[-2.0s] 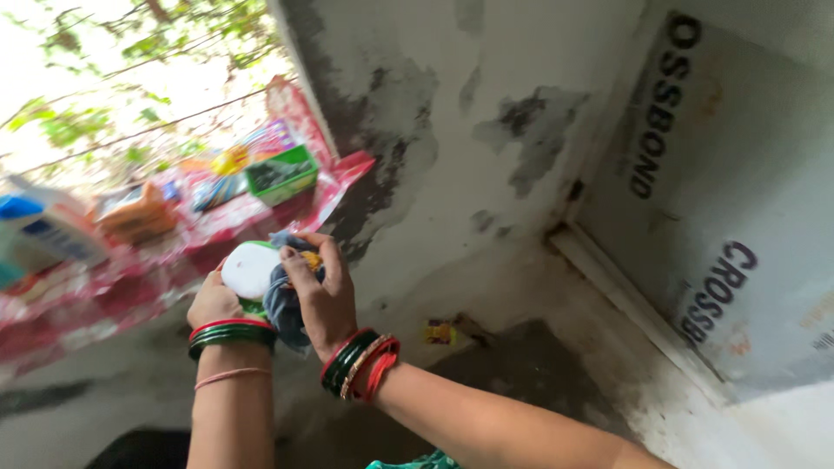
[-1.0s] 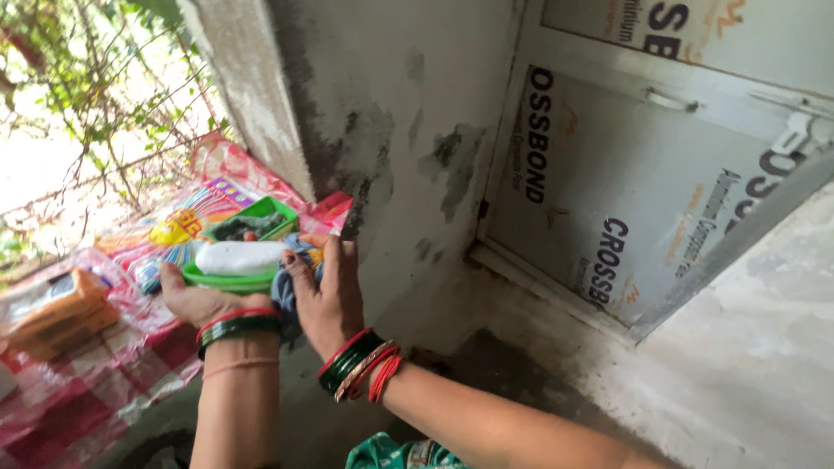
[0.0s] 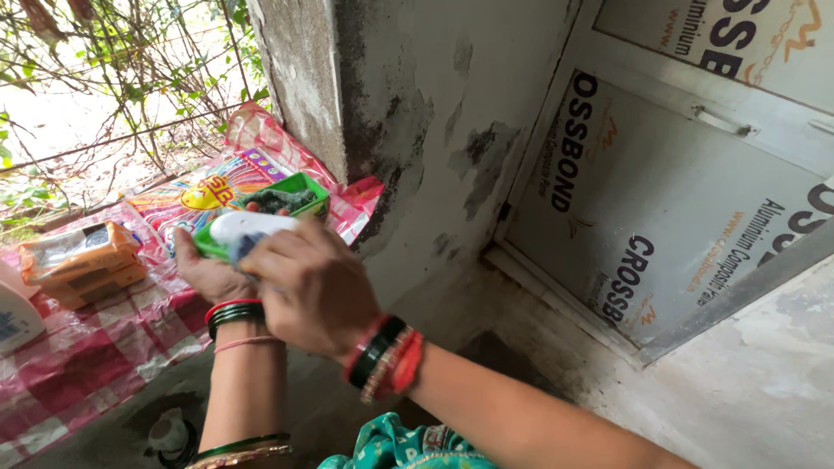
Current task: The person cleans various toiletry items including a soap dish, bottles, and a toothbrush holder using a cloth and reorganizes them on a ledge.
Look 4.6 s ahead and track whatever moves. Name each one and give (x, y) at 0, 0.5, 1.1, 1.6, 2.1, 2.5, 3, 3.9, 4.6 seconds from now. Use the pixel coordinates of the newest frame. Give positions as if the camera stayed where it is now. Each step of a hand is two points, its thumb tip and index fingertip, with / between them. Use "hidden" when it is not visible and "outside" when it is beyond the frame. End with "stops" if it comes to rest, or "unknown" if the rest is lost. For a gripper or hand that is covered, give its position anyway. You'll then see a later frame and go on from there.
green soap dish with white soap: (241, 233) (263, 243) (289, 265) (256, 244) (285, 246) (281, 242) (286, 259) (262, 243) (260, 247)
blue and yellow cloth: (248, 248) (309, 273) (311, 279) (297, 317) (318, 288) (326, 254) (280, 223) (299, 227) (299, 293)
left hand: (179, 228)/(225, 206) (195, 229)/(233, 210) (291, 221)/(264, 223) (274, 228)/(227, 216) (320, 255)/(258, 186) (310, 268)/(246, 228) (313, 286)/(258, 237) (292, 261)/(220, 227) (233, 243)/(239, 227)
right hand: (274, 278)/(254, 269) (318, 226)/(295, 220) (309, 262)/(303, 232) (296, 276)/(278, 271) (300, 223)/(284, 218) (308, 218)/(311, 209) (300, 220)/(288, 217) (301, 223)/(298, 209) (309, 249)/(312, 242)

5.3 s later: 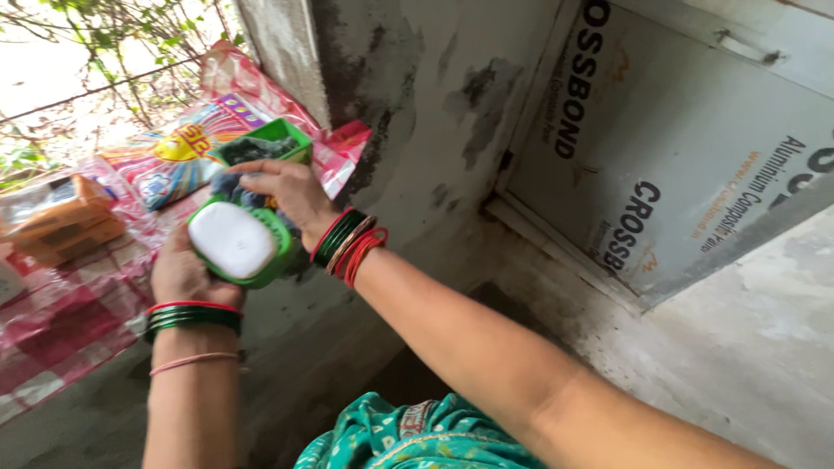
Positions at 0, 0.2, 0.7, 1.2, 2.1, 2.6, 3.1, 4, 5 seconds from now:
green soap dish with white soap: (238, 240) (232, 245) (234, 246) (225, 251) (244, 254) (246, 258) (263, 273) (224, 251) (234, 238)
blue and yellow cloth: (254, 198) (273, 222) (289, 204) (301, 250) (283, 218) (290, 228) (279, 241) (289, 244) (275, 221)
left hand: (190, 212)/(212, 194) (179, 230)/(200, 212) (183, 225)/(207, 210) (167, 226)/(193, 213) (178, 244)/(201, 239) (183, 231)/(208, 227) (219, 227)/(242, 239) (138, 244)/(165, 222) (168, 244)/(185, 227)
right hand: (245, 182)/(228, 175) (262, 197)/(246, 189) (293, 178)/(281, 170) (308, 229)/(284, 223) (289, 178)/(291, 177) (279, 194)/(270, 191) (248, 216)/(245, 208) (266, 218)/(256, 206) (263, 216)/(263, 184)

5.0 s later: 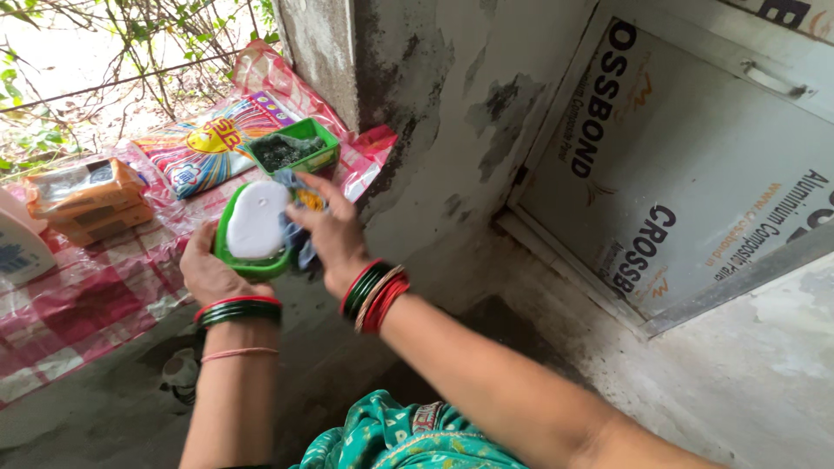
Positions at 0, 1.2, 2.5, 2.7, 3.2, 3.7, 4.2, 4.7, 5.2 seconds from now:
green soap dish with white soap: (257, 228) (215, 240) (236, 258) (229, 262) (278, 282) (272, 281) (294, 261) (298, 241) (234, 268)
blue and yellow cloth: (301, 215) (286, 242) (269, 244) (306, 257) (216, 244) (213, 232) (253, 253) (285, 271) (313, 286)
left hand: (193, 227)/(210, 212) (143, 215)/(190, 199) (167, 221)/(229, 212) (151, 236)/(218, 223) (189, 223)/(260, 204) (202, 223)/(263, 208) (227, 204)/(282, 188) (226, 200)/(275, 182) (159, 266)/(189, 246)
right hand: (291, 208)/(293, 177) (274, 224)/(258, 202) (269, 238)/(249, 219) (307, 232)/(283, 231) (231, 239)/(198, 236) (226, 232)/(203, 227) (260, 205)/(246, 204) (293, 194)/(270, 191) (303, 248)/(298, 252)

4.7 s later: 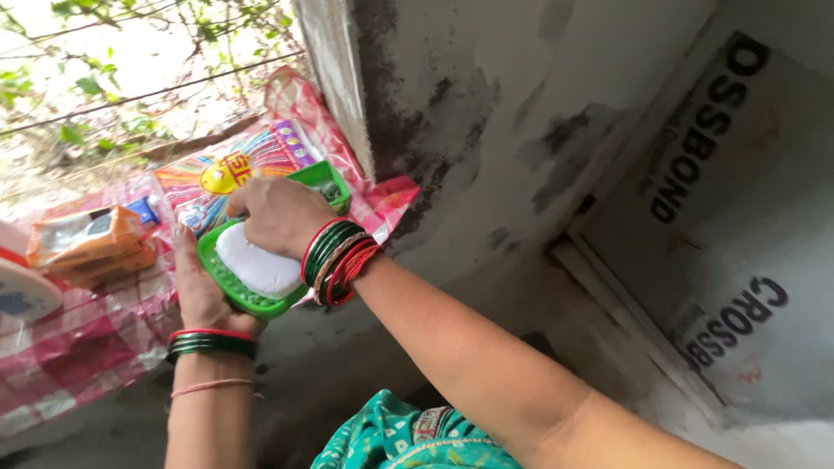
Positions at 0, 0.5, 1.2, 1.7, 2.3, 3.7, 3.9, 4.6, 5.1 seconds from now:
green soap dish with white soap: (255, 266) (208, 275) (237, 244) (259, 241) (260, 242) (252, 230) stops
blue and yellow cloth: (245, 291) (276, 305) (282, 285) (287, 304) (284, 316) (262, 318) (257, 332) (173, 414) outside
left hand: (183, 221)/(242, 202) (134, 268)/(167, 249) (181, 243)/(210, 242) (224, 225)/(216, 227) (247, 223)/(229, 213) (246, 275)/(190, 215) (230, 297)/(186, 262) (137, 387)/(153, 379) outside
right hand: (253, 219)/(233, 212) (270, 266)/(268, 268) (272, 237)/(272, 227) (289, 265)/(301, 251) (278, 283)/(302, 266) (252, 284)/(271, 258) (244, 302)/(267, 267) (156, 390)/(163, 364) outside

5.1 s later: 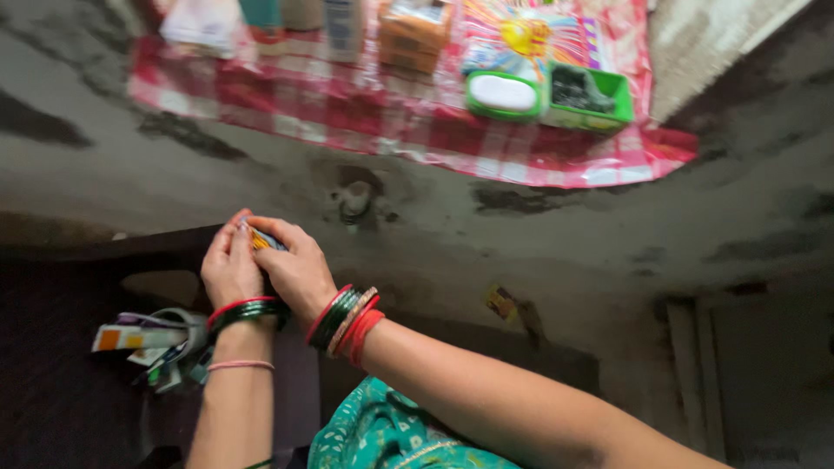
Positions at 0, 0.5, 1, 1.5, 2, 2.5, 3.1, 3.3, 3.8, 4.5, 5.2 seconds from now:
blue and yellow cloth: (262, 242) (187, 315) (189, 440) (223, 440) (229, 390) (236, 394) (240, 395) (211, 391) (36, 402) outside (291, 21)
white bottle with red pump: hidden hidden hidden hidden hidden hidden (232, 419) (214, 405) (55, 410) outside (342, 172)
left hand: (242, 223)/(248, 209) (146, 314)/(178, 297) (161, 429)/(170, 429) (191, 452)/(197, 447) (216, 401)/(195, 409) (228, 388)/(200, 393) (242, 416)/(250, 428) (224, 408)/(236, 404) (42, 426)/(68, 384) outside (299, 110)/(379, 72)
right hand: (258, 251)/(252, 222) (182, 329)/(172, 304) (183, 428)/(168, 425) (224, 423)/(218, 422) (236, 381)/(227, 374) (246, 387)/(234, 382) (236, 384)/(234, 383) (218, 394)/(210, 385) (51, 396)/(28, 385) outside outside/(297, 0)

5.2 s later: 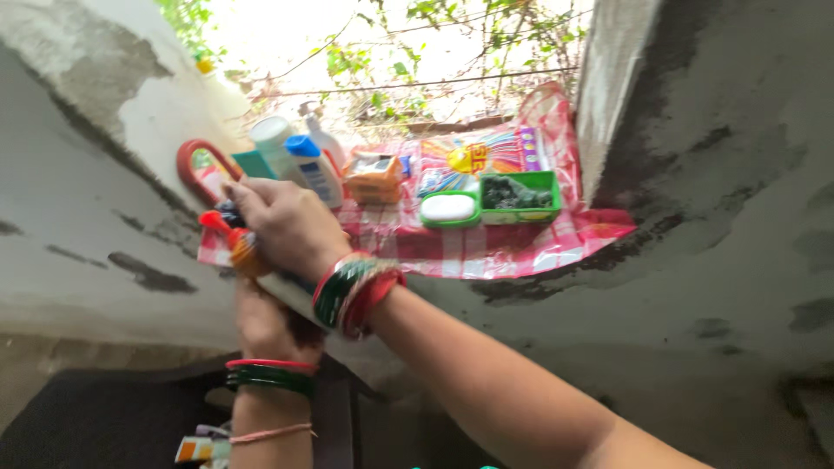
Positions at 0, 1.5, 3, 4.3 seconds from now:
blue and yellow cloth: (231, 214) (269, 117) (338, 91) (335, 94)
white bottle with red pump: (267, 274) (275, 128) (316, 128) (347, 140)
left hand: (237, 248)/(289, 221) (230, 89)/(276, 83) (302, 97)/(318, 93) (310, 114)/(342, 98)
right hand: (240, 191)/(239, 203) (289, 108)/(264, 98) (319, 90)/(332, 90) (344, 89)/(341, 78)

